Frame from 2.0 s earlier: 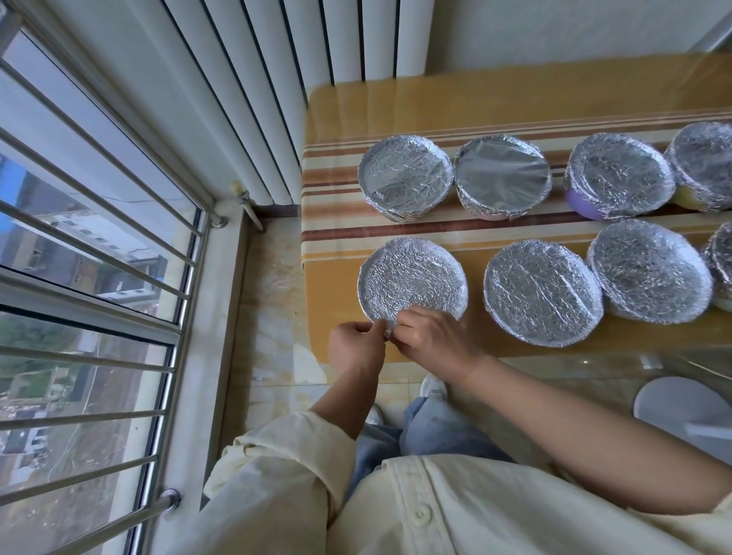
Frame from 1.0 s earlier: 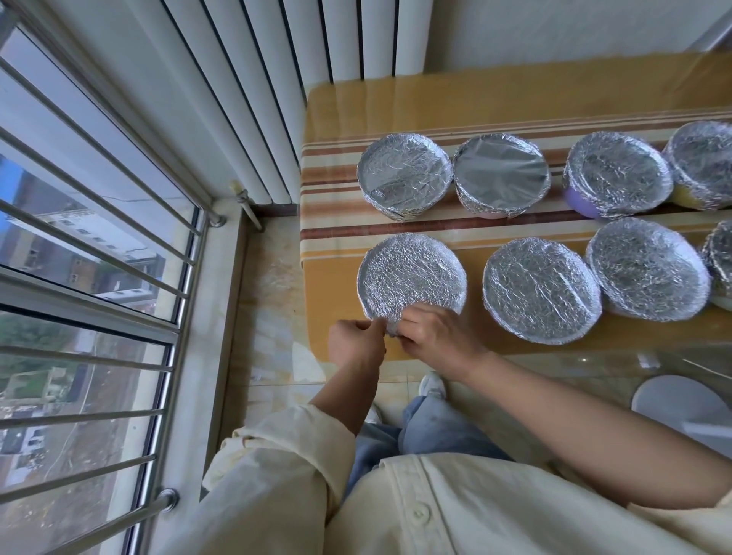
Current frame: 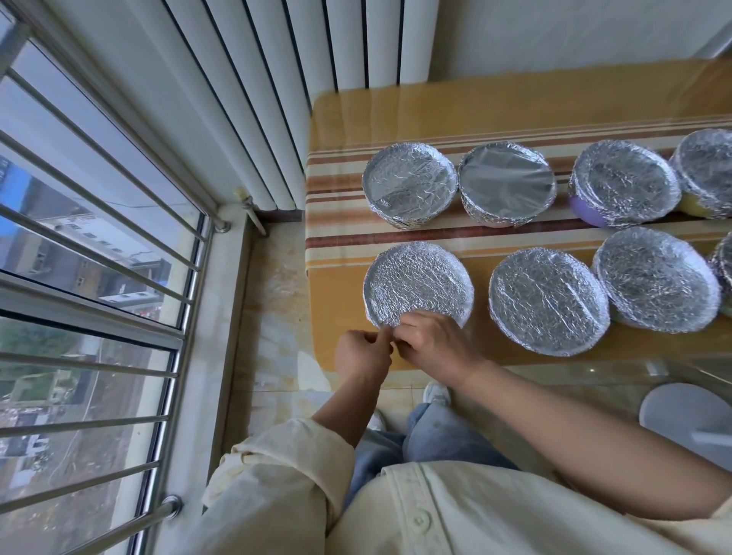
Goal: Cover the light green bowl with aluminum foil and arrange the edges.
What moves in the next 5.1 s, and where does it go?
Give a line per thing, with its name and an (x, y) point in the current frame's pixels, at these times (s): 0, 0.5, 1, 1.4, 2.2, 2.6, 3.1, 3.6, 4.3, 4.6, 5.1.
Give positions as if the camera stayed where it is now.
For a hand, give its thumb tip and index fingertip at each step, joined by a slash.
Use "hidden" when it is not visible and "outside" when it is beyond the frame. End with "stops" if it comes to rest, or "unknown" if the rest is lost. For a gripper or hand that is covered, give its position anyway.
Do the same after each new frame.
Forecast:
foil-covered bowl: (419, 289) (418, 290) (418, 291) (408, 294) (397, 304) (397, 307) (401, 312) (402, 312) (372, 292) stops
left hand: (388, 321)/(394, 351) (388, 333)/(393, 352) (376, 304)/(369, 315) (353, 308)/(358, 326) (351, 276)/(364, 267) (353, 276)/(366, 270) (360, 273)/(370, 272) (360, 272)/(369, 271) (318, 279)/(335, 285) (322, 272)/(333, 279) (334, 262)/(343, 256)
right hand: (406, 343)/(407, 343) (406, 346)/(409, 344) (407, 343)/(408, 342) (393, 345)/(396, 345) (420, 263)/(411, 252) (417, 257)/(412, 247) (388, 261)/(376, 256) (377, 260)/(371, 259) (408, 256)/(400, 248) (404, 251)/(404, 236) (402, 253)/(392, 242)

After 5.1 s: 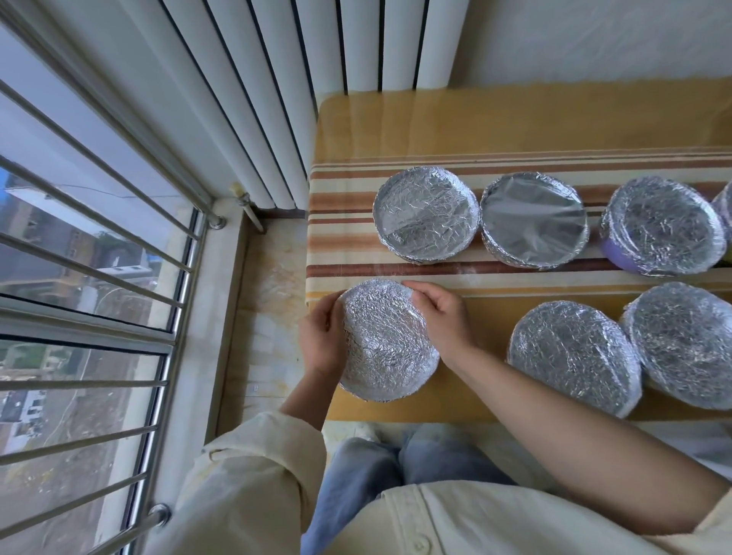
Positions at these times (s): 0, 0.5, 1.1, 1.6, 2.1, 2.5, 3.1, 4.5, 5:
left hand: (338, 303)/(348, 294) (326, 333)/(332, 322) (328, 322)/(345, 332) (334, 316)/(350, 329) (320, 348)/(337, 359) (322, 332)/(322, 310) (332, 315)/(336, 302) (317, 349)/(335, 344) (319, 348)/(331, 339)
right hand: (413, 295)/(404, 282) (420, 295)/(415, 280) (433, 309)/(426, 294) (421, 294)/(409, 282) (443, 292)/(439, 283) (432, 320)/(429, 306) (426, 305)/(421, 291) (443, 350)/(448, 334) (442, 347)/(448, 335)

